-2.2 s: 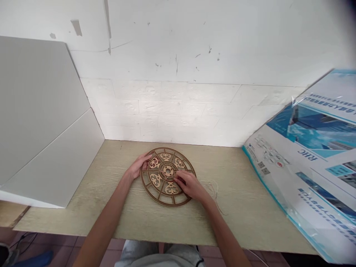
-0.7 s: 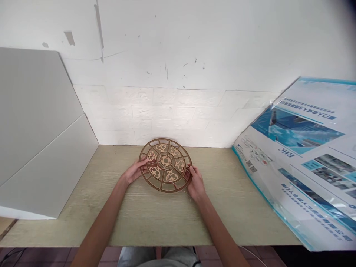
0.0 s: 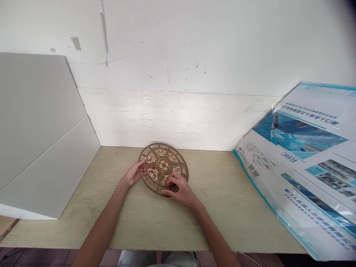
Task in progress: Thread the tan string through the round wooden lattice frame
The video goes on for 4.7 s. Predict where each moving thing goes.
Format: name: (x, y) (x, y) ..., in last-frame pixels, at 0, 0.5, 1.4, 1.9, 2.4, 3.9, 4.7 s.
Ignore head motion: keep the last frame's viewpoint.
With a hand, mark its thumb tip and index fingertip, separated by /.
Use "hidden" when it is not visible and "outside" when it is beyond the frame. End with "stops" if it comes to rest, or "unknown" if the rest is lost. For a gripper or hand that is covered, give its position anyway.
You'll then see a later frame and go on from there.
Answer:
left hand: (147, 159)/(153, 161) (150, 163)/(152, 162) (150, 163)/(153, 161) stops
right hand: (164, 188)/(169, 188) (168, 187)/(171, 188) (173, 176)/(172, 179) stops

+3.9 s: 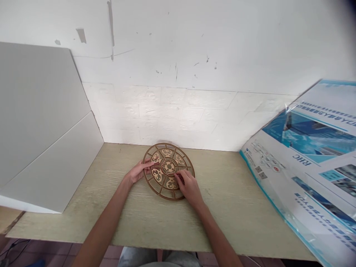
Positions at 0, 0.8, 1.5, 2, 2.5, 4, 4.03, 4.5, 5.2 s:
round wooden lattice frame: (169, 171) (169, 171) (168, 170) (169, 171) (169, 170) (168, 170) (168, 170) (167, 172) (161, 169)
tan string: hidden hidden hidden hidden hidden hidden hidden (194, 199) (176, 203)
left hand: (155, 163)/(158, 160) (155, 163)/(157, 161) (156, 163)/(157, 161) (155, 163)/(157, 161) (155, 163)/(157, 161) (154, 162)/(157, 160) (154, 161)/(157, 160) (148, 154)/(155, 161) (138, 149)/(153, 153)
right hand: (176, 174)/(175, 177) (179, 175)/(175, 177) (178, 176)/(176, 177) (178, 176)/(176, 177) (178, 176)/(176, 178) (178, 175)/(175, 175) (178, 175)/(176, 173) (192, 167)/(197, 161) (189, 167)/(188, 170)

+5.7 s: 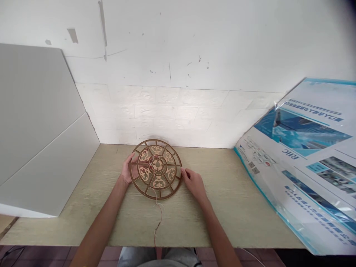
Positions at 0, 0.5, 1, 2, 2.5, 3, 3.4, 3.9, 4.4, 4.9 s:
round wooden lattice frame: (156, 168) (159, 169) (161, 169) (162, 170) stops
tan string: (157, 203) (163, 203) (176, 204) (186, 198) (189, 198) (182, 201) (179, 202) (177, 203) stops
left hand: (135, 153)/(147, 155) (142, 157)/(148, 157) (144, 156)/(150, 157) stops
right hand: (181, 168)/(184, 179) (173, 174)/(176, 180) (165, 186)/(165, 188) (172, 175)/(173, 178) (174, 177)/(175, 182) (173, 173)/(172, 176) (172, 174)/(171, 177) (172, 175)/(171, 178) stops

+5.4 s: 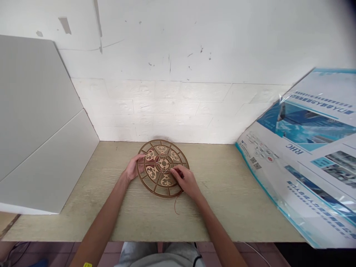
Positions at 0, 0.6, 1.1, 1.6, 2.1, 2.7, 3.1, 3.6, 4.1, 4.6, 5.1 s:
round wooden lattice frame: (163, 168) (164, 175) (171, 161) (170, 155) (169, 154) (171, 160) (171, 162) stops
tan string: (176, 199) (184, 200) (177, 190) (169, 183) (156, 185) (174, 185) (176, 187) (176, 187) (180, 188) stops
left hand: (146, 156)/(150, 156) (145, 156)/(148, 158) (147, 153)/(155, 156) (151, 157)/(155, 153) (151, 156)/(156, 152) (152, 157)/(157, 155) stops
right hand: (172, 169)/(173, 173) (187, 161)/(187, 157) (200, 160)/(198, 162) (197, 160)/(196, 161) (167, 174)/(174, 180) (180, 165)/(178, 167) (179, 166)/(178, 171) (179, 166)/(178, 171) (179, 167)/(181, 173) stops

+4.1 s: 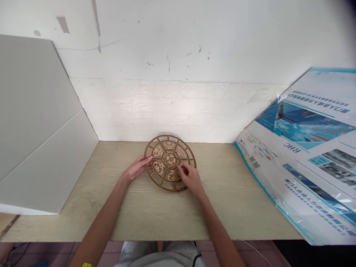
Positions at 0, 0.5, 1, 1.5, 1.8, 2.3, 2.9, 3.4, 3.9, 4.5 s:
round wooden lattice frame: (170, 162) (170, 163) (170, 163) (170, 163) (170, 163) (170, 162) (167, 161) (162, 164) (163, 158) (164, 161)
tan string: (179, 187) (179, 188) (179, 188) (179, 188) (179, 188) (178, 189) (173, 192) (160, 195) (160, 186) (161, 191)
left hand: (153, 158)/(158, 156) (152, 158)/(158, 156) (152, 158)/(158, 155) (152, 158)/(158, 156) (153, 158)/(158, 156) (152, 157)/(157, 157) (147, 154)/(153, 155) (143, 149)/(151, 152) (143, 148)/(150, 148) (143, 150)/(150, 148)
right hand: (179, 166)/(180, 172) (179, 167)/(180, 172) (179, 168)/(180, 173) (178, 168)/(180, 173) (178, 168)/(180, 174) (179, 165)/(180, 170) (189, 161)/(193, 156) (191, 159)/(191, 167) (183, 152)/(181, 152) (184, 155)/(179, 154)

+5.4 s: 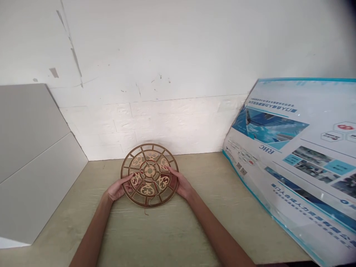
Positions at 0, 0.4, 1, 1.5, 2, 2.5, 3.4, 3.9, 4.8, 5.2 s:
tan string: (145, 209) (145, 211) (145, 210) (145, 209) (146, 209) (144, 210) (138, 209) (138, 210) (140, 213) (141, 212)
left hand: (133, 177)/(138, 175) (134, 177)/(137, 176) (136, 178)/(138, 177) (135, 177)/(139, 173) (135, 178)/(139, 173) (133, 177)/(137, 172) (135, 178)/(140, 174) (128, 169)/(137, 169) stops
right hand: (168, 168)/(163, 167) (166, 171)/(164, 168) (166, 171)/(164, 169) (166, 172)/(161, 169) (164, 176)/(159, 173) (164, 176)/(158, 170) (170, 171)/(163, 167) stops

